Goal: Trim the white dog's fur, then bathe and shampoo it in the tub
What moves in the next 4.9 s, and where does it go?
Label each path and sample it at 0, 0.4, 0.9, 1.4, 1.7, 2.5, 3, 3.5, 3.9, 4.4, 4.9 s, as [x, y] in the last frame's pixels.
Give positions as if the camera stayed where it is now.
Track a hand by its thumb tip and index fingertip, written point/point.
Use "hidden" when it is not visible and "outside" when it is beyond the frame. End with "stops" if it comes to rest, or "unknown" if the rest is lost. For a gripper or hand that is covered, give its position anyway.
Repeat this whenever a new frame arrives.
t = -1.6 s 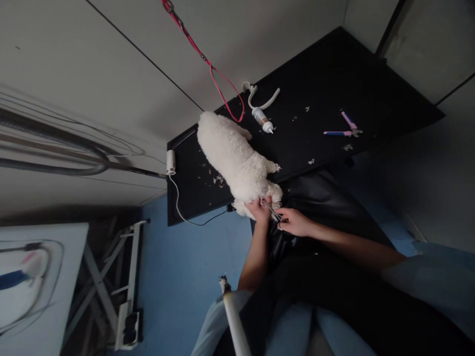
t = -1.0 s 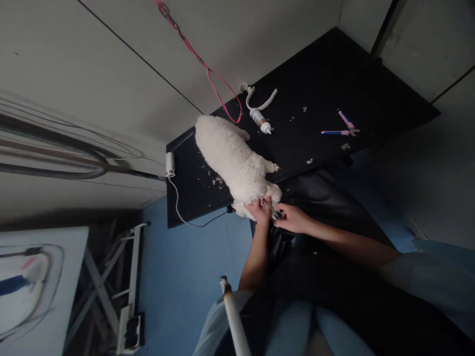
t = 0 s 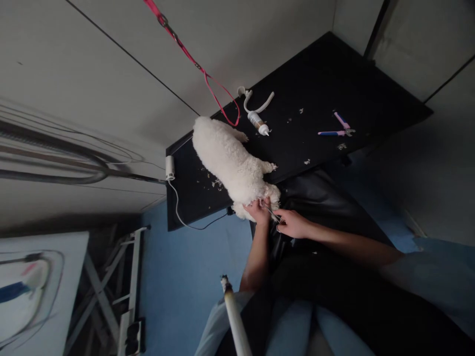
small white dog: [232, 165] [232, 164] [232, 165] [233, 165] [235, 165] [235, 164] [237, 165] [245, 156] [245, 156] [248, 159] [254, 156]
metal grooming scissors: [273, 216] [274, 218] [273, 215] [274, 217] [273, 216] [268, 211] [265, 212] [269, 199] [272, 188] [277, 174] [286, 173]
left hand: [265, 198]/[264, 204] [264, 197]/[261, 204] [263, 197]/[261, 204] [263, 196]/[260, 204] [262, 198]/[260, 205] [261, 200]/[260, 203] [262, 201]/[260, 203] [283, 184]/[276, 185] [279, 187]/[275, 186] [282, 188]/[275, 186] [285, 191]/[278, 192]
right hand: [278, 227]/[269, 216] [276, 228]/[270, 218] [275, 215]/[273, 214] [276, 223]/[275, 218] [275, 226]/[275, 219] [261, 199]/[263, 202] [262, 202]/[262, 203] [284, 189]/[279, 188] [274, 186]/[277, 188] [279, 177]/[281, 181] [283, 175]/[287, 180]

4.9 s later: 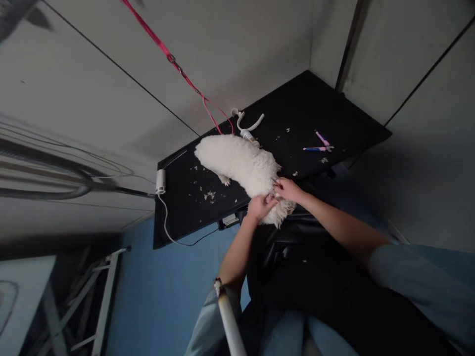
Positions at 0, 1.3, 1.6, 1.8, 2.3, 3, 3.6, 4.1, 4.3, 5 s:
small white dog: [246, 168] [253, 166] [248, 171] [243, 171] [245, 171] [246, 170] [243, 176] [236, 181] [235, 179] [221, 177]
metal grooming scissors: [276, 184] [282, 183] [280, 186] [278, 188] [278, 189] [282, 195] [273, 220] [256, 196] [263, 202] [225, 197]
left hand: [276, 201]/[269, 202] [266, 199]/[251, 175] [265, 205]/[269, 202] [258, 202]/[258, 199] [259, 207]/[252, 200] [265, 211]/[258, 199] [254, 209]/[249, 205] [255, 216]/[248, 210] [249, 218]/[242, 216] [182, 204]/[195, 194]

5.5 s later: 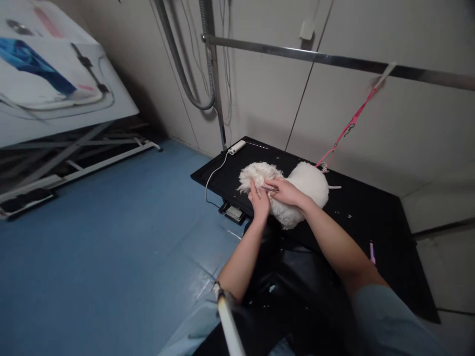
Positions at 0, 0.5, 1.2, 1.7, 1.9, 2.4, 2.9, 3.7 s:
small white dog: [289, 190] [284, 180] [290, 182] [292, 182] [293, 181] [295, 179] [294, 179] [308, 178]
metal grooming scissors: [270, 188] [274, 164] [279, 200] [281, 200] [288, 203] [299, 202] [292, 199] [302, 198]
right hand: [269, 194]/[262, 182] [267, 181]/[266, 176] [277, 204]/[270, 207] [277, 210]/[273, 206] [286, 210]/[278, 207] [299, 205]/[289, 204] [292, 206]/[284, 203] [304, 203]/[295, 202]

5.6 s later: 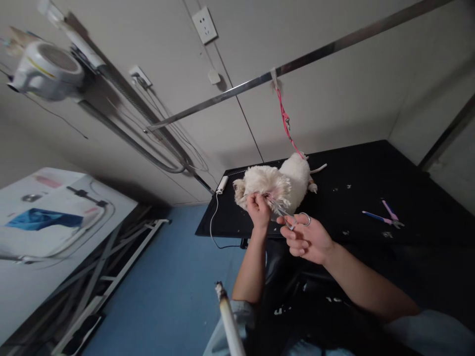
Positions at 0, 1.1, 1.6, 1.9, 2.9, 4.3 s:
metal grooming scissors: [285, 217] [272, 217] [276, 217] [275, 213] [270, 214] [282, 223]
right hand: [290, 218]/[280, 221] [271, 227]/[266, 221] [274, 224]/[270, 223] [275, 221]/[271, 220] [269, 215]/[269, 217] [296, 232]/[281, 233]

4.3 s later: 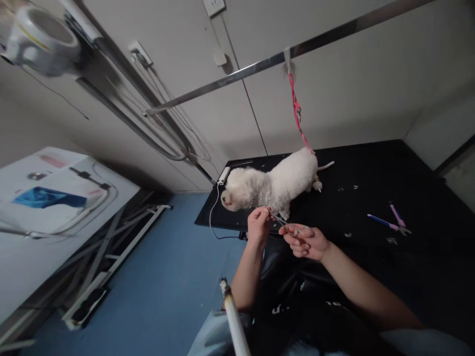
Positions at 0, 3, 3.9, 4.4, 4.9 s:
small white dog: [273, 185] hidden hidden outside outside

